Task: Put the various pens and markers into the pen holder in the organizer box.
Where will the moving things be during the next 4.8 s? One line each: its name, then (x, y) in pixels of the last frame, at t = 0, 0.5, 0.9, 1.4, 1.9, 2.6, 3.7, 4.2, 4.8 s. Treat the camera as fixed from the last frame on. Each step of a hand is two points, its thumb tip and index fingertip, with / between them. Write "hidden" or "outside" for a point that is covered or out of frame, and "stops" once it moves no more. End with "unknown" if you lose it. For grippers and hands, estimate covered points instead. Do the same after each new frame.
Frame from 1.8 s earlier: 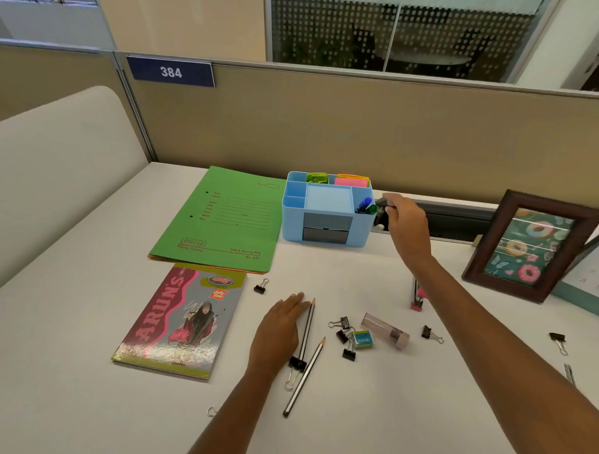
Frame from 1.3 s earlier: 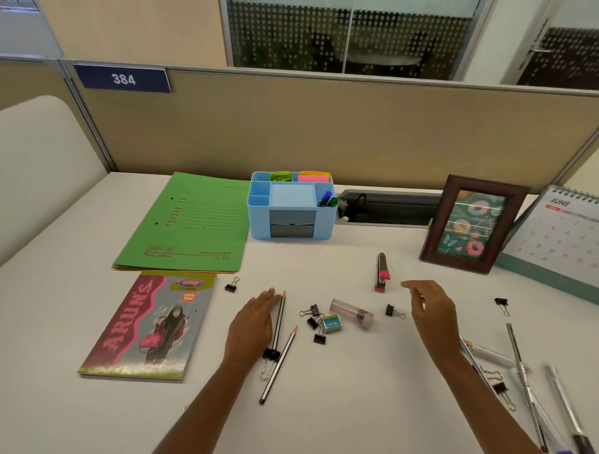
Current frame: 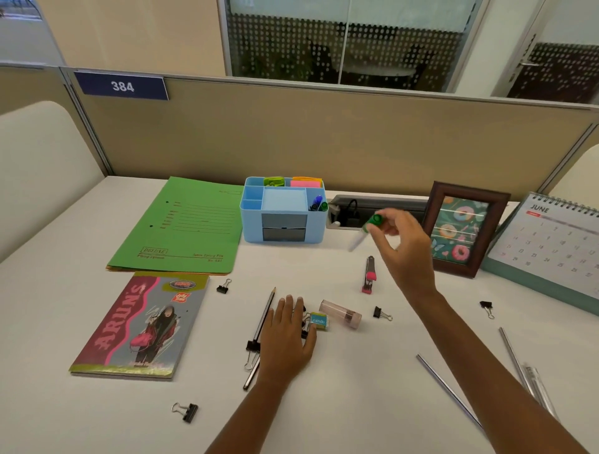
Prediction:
green-capped marker: (365, 233) (328, 191) (326, 198) stops
blue-capped marker: (532, 386) (532, 386) (532, 386) (532, 386) (532, 373) (533, 358) (331, 165) (320, 192) (320, 195)
left hand: (311, 328)/(301, 317) (311, 320)/(306, 316) (308, 310)/(305, 316) (309, 312)/(304, 314) (331, 325)/(326, 314) (435, 364)/(434, 339) (322, 168)/(322, 159) (315, 193)/(311, 170) (388, 311)/(388, 296)
right hand: (370, 225)/(376, 214) (333, 181)/(338, 178) (341, 205)/(340, 198) (414, 291)/(402, 286) (498, 377)/(493, 362) (496, 312)/(494, 296) (405, 332)/(398, 328) (413, 324)/(403, 324) (414, 323)/(401, 323)

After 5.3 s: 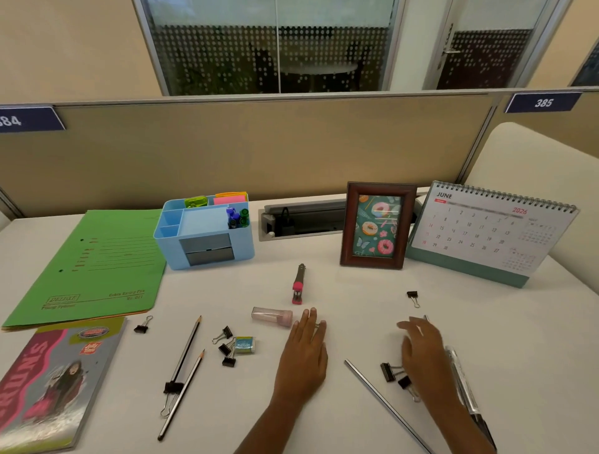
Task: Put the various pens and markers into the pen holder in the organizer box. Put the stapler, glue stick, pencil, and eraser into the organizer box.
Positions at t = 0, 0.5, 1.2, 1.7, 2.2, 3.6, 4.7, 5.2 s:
black-capped marker: (469, 395) (420, 363) (352, 320) (259, 232) (220, 193) hidden hidden (237, 207)
left hand: (319, 334)/(322, 326) (321, 349)/(324, 336) (342, 333)/(348, 319) (250, 233)/(244, 227) (221, 193)/(221, 187) (255, 204)/(244, 197) (255, 223)/(240, 199) (228, 262)/(216, 241)
right hand: (412, 339)/(401, 329) (447, 369)/(435, 348) (377, 294)/(381, 281) (327, 314)/(321, 299) (324, 317)/(318, 311) (318, 315)/(316, 311) (320, 321)/(316, 314) (294, 292)/(298, 276)

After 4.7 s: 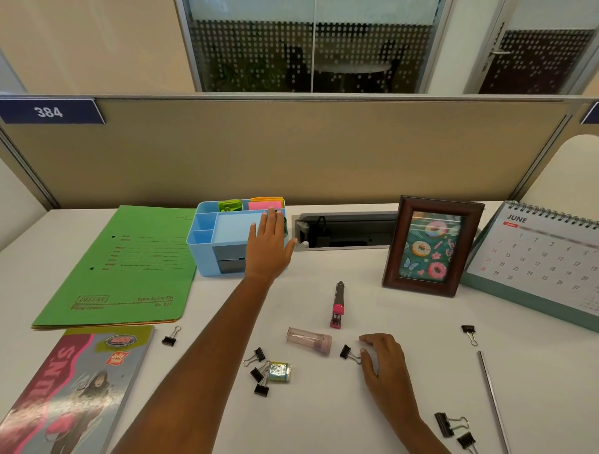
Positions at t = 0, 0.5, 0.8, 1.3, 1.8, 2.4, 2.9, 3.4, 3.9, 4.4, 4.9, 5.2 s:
pink stapler: (338, 305) (338, 305) (339, 301) (332, 289) (249, 246) (213, 221) (208, 218) (197, 224) stops
clear pink glue stick: (309, 341) (309, 341) (309, 341) (309, 341) (309, 341) (309, 341) (309, 341) (309, 341) (309, 341) (308, 335) (255, 255) (220, 217)
left hand: (295, 234)/(279, 207) (265, 276)/(252, 252) (230, 300)/(221, 287) (173, 323)/(168, 313) (174, 337)/(167, 330) (176, 334)/(175, 330) (178, 336)/(177, 327) (178, 336)/(176, 327) (176, 336)/(175, 331) stops
right hand: (363, 353)/(358, 343) (334, 315)/(339, 297) (328, 310)/(335, 295) (329, 297)/(336, 284) (249, 248)/(254, 238) (209, 219)/(212, 215) (202, 222)/(209, 215) (207, 215)/(220, 209) (261, 280)/(255, 278) (313, 339)/(304, 316) (253, 262)/(251, 242) (220, 218)/(220, 208)

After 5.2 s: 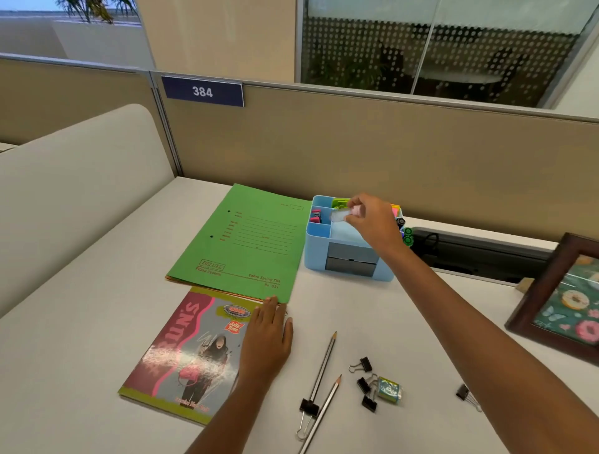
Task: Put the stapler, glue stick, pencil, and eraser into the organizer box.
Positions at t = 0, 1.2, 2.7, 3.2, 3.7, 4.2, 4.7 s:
clear pink glue stick: (346, 214) (329, 216) (333, 201) (343, 195) (328, 202) (323, 203) (324, 219)
right hand: (349, 215)/(349, 206) (336, 219)/(328, 218) (344, 201)/(348, 203) (330, 210)/(352, 180) (326, 209)/(318, 190) (329, 212)/(320, 197) (328, 219)/(329, 209)

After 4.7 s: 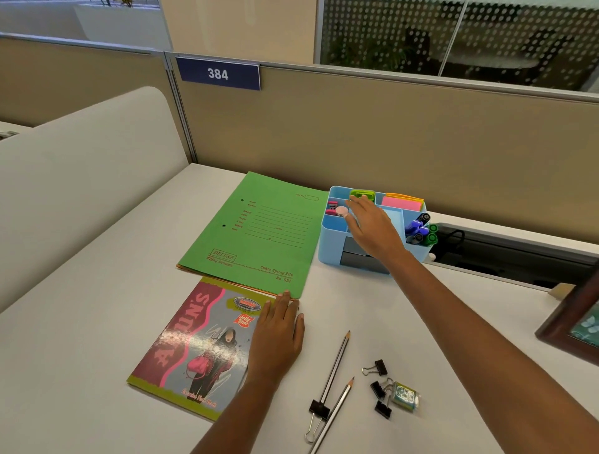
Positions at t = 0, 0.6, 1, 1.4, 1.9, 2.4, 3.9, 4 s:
striped pencil: (335, 369) (335, 369) (335, 352) (375, 220) (352, 222) (345, 228) stops
striped pencil: (332, 417) (332, 417) (332, 417) (332, 417) (332, 417) (332, 417) (350, 223) (348, 225)
left hand: (298, 317)/(297, 310) (297, 316)/(295, 312) (297, 316)/(296, 312) (297, 317)/(296, 312) (297, 318)/(297, 312) (304, 325)/(302, 313) (310, 336)/(304, 317) (310, 337)/(305, 317)
right hand: (346, 212)/(347, 200) (360, 337)/(336, 330) (361, 329)/(353, 332) (414, 216)/(407, 220) (378, 212)/(370, 206) (365, 359)/(347, 350) (377, 229)/(369, 217) (376, 232)/(370, 218)

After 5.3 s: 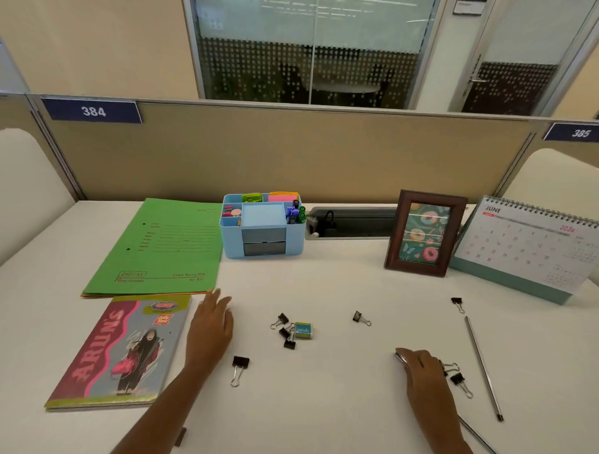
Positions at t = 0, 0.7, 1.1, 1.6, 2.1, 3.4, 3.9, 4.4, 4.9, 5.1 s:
striped pencil: (458, 417) (323, 308) (224, 207) (231, 218) (238, 218) hidden hidden hidden hidden hidden
striped pencil: (484, 368) (484, 368) (484, 368) (484, 368) (484, 368) (417, 321) (320, 281) (226, 191) (226, 206) (229, 205)
left hand: (225, 316)/(225, 307) (312, 296)/(319, 302) (217, 204)/(216, 202) (221, 209)/(224, 211) (257, 256)/(255, 241) (337, 321)/(338, 310) (318, 280)/(320, 278) (222, 189)/(223, 187) (222, 202)/(223, 204) (224, 202)/(223, 202)
right hand: (413, 365)/(403, 352) (332, 313)/(331, 301) (354, 338)/(355, 325) (352, 332)/(351, 325) (354, 330)/(351, 325) (394, 301)/(387, 298) (326, 287)/(325, 283) (325, 333)/(314, 329) (329, 330)/(317, 327) (329, 330)/(316, 326)

